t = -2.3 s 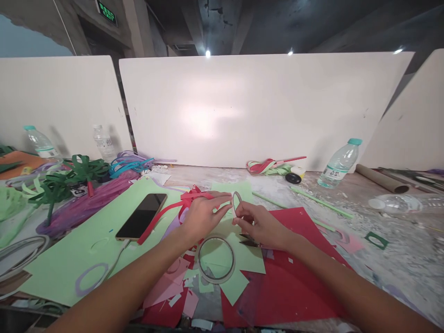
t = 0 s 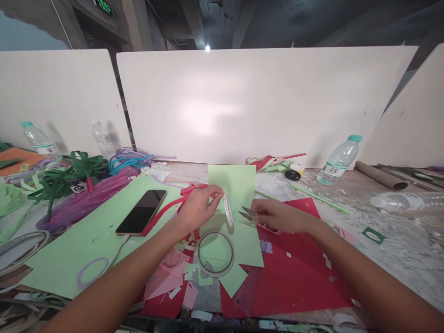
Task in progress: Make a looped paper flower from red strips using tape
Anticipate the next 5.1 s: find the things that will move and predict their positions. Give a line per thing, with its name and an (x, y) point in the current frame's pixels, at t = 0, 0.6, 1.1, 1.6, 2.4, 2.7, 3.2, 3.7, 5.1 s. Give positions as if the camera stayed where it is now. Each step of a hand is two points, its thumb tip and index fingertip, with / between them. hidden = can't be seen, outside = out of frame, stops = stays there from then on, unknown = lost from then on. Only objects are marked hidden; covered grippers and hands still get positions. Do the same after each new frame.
small white tape roll: (228, 210) (226, 213) (228, 215) (228, 215) (228, 212) (231, 205) (245, 216) stops
thread snips: (254, 219) (244, 204) (238, 202) (237, 203) (243, 202) (259, 193) (247, 199) (244, 203) (253, 215)
left hand: (221, 195)/(225, 196) (222, 199)/(228, 199) (224, 201)/(228, 201) (224, 202)/(228, 201) (225, 196)/(228, 198) (227, 195)/(229, 199) (230, 201)/(232, 198) (229, 203)/(234, 206) (230, 201)/(232, 204)
right hand: (253, 217)/(258, 218) (243, 209)/(234, 200) (242, 208)/(236, 199) (242, 209)/(236, 200) (246, 206)/(239, 195) (260, 196)/(255, 188) (247, 206)/(241, 192) (245, 209)/(238, 196) (250, 210)/(249, 212)

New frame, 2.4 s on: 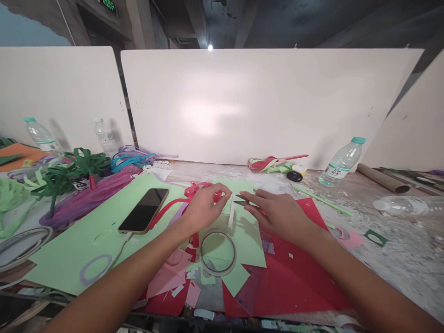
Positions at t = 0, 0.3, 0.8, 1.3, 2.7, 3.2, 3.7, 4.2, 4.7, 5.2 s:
red paper strip flower: (194, 191) (193, 192) (194, 193) (195, 193) (194, 192) (199, 194) (198, 194) (204, 206) stops
small white tape roll: (232, 212) (235, 205) (248, 216) stops
thread snips: (246, 202) (262, 193) (250, 199) (247, 203) (255, 215) hidden hidden hidden hidden (251, 219)
left hand: (228, 196)/(231, 197) (230, 195)/(232, 199) (234, 201)/(235, 197) (233, 203)/(237, 206) (233, 200)/(235, 204) (234, 207)/(236, 209) (235, 209)/(240, 208) (235, 239)/(239, 254) (236, 238)/(244, 248) (238, 208)/(240, 219)
right hand: (249, 206)/(242, 195) (263, 196)/(257, 189) (250, 206)/(244, 192) (247, 209)/(241, 196) (252, 210)/(251, 212) (240, 209)/(243, 219) (244, 207)/(250, 213) (238, 210)/(241, 198) (251, 196)/(254, 187) (267, 186)/(271, 178)

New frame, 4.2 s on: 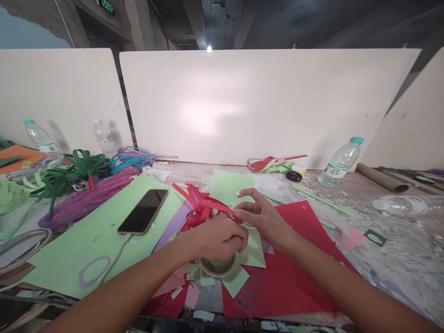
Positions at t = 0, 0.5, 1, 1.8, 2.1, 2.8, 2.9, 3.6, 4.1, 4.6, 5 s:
red paper strip flower: (203, 207) (205, 206) (203, 204) (204, 208) (205, 208) (213, 223) (213, 223) (213, 223) (213, 223) (213, 223) (217, 221)
left hand: (234, 239)/(238, 255) (235, 238)/(243, 248) (237, 209)/(239, 220) (242, 210)/(238, 222) (239, 208)/(239, 218) (234, 204)/(237, 213) (235, 204)/(237, 214) (233, 206)/(238, 216) (233, 207)/(239, 216) (234, 209)/(241, 213) (232, 203)/(233, 195)
right hand: (237, 210)/(240, 198) (249, 196)/(253, 187) (265, 186)/(270, 178) (245, 200)/(255, 198) (247, 196)/(256, 196) (241, 209)/(243, 218) (241, 210)/(243, 219) (239, 210)/(240, 218) (239, 210)/(239, 219) (238, 210)/(239, 219) (241, 202)/(240, 210)

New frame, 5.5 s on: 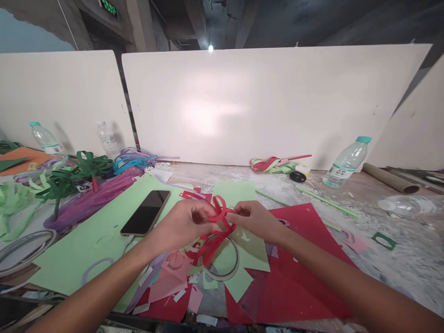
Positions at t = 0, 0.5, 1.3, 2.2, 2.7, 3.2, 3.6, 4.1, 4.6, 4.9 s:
red paper strip flower: (217, 220) (220, 201) (211, 185) (203, 191) (202, 191) (209, 199) (207, 200) (202, 202) stops
small white tape roll: (250, 219) (250, 219) (250, 219) (250, 219) (247, 205) (252, 213) (244, 210) (247, 207) (253, 224) (254, 231)
thread snips: (255, 221) (255, 221) (255, 221) (269, 190) (269, 203) (264, 213) (275, 204) (271, 208) (270, 204) (264, 206)
left hand: (218, 226)/(215, 224) (204, 188)/(201, 191) (240, 199)/(247, 200) (220, 193)/(230, 193) (235, 193)/(234, 187) (258, 234)/(251, 190) (254, 236)/(251, 192) (245, 205)/(247, 198) (250, 219)/(253, 218) (247, 221)/(252, 222)
right hand: (229, 215)/(238, 224) (231, 177)/(231, 186) (218, 174)/(218, 187) (265, 202)/(274, 206) (261, 216)/(266, 217) (252, 224)/(256, 230) (260, 213)/(259, 219) (255, 215)/(259, 221) (258, 211)/(253, 214) (255, 214)/(250, 218)

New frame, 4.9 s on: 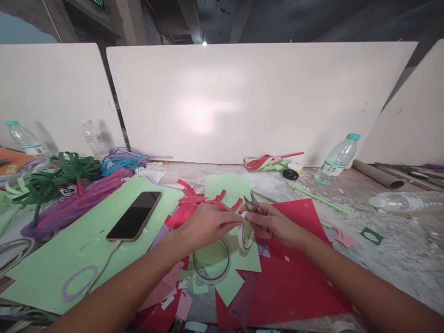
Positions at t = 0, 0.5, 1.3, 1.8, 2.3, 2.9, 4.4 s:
red paper strip flower: (191, 205) (190, 206) (186, 207) (185, 207) (182, 209) (181, 209) (178, 213)
small white tape roll: (246, 231) (245, 234) (246, 236) (246, 236) (239, 232) (234, 228) (235, 230)
thread snips: (254, 207) (252, 208) (252, 210) (252, 209) (252, 201) (249, 211) (246, 215)
left hand: (238, 222)/(243, 222) (237, 223)/(242, 224) (237, 219)/(244, 221) (239, 225)/(244, 224) (232, 214)/(236, 212) (232, 210)/(234, 209) (233, 212)/(234, 209)
right hand: (246, 215)/(242, 218) (247, 217)/(243, 218) (246, 218)/(247, 222) (247, 218)/(243, 218) (253, 196)/(245, 207) (250, 215)/(242, 208) (247, 216)/(245, 212)

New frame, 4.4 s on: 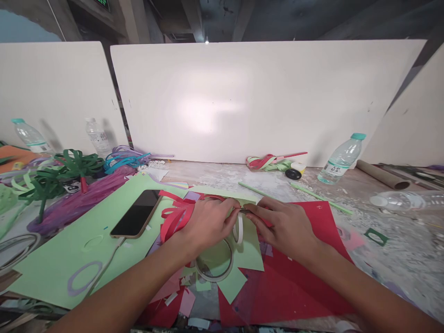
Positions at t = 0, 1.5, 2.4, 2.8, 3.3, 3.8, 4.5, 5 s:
red paper strip flower: (180, 211) (180, 212) (182, 213) (183, 213) (183, 214) (185, 213) (186, 212) (191, 209)
small white tape roll: (238, 228) (237, 227) (239, 226) (244, 224) (254, 234) stops
thread snips: (250, 213) (252, 208) (260, 226) stops
left hand: (236, 210)/(236, 208) (235, 206)/(237, 205) (239, 209)/(241, 212) (238, 210)/(241, 211) (239, 213)/(241, 212) (240, 215)/(243, 217) (240, 212)/(247, 208) (231, 202)/(243, 193)
right hand: (250, 214)/(247, 211) (253, 213)/(249, 203) (258, 214)/(242, 209) (262, 212)/(247, 213) (248, 211)/(253, 224) (247, 215)/(254, 226) (249, 212)/(258, 222) (242, 220)/(251, 221)

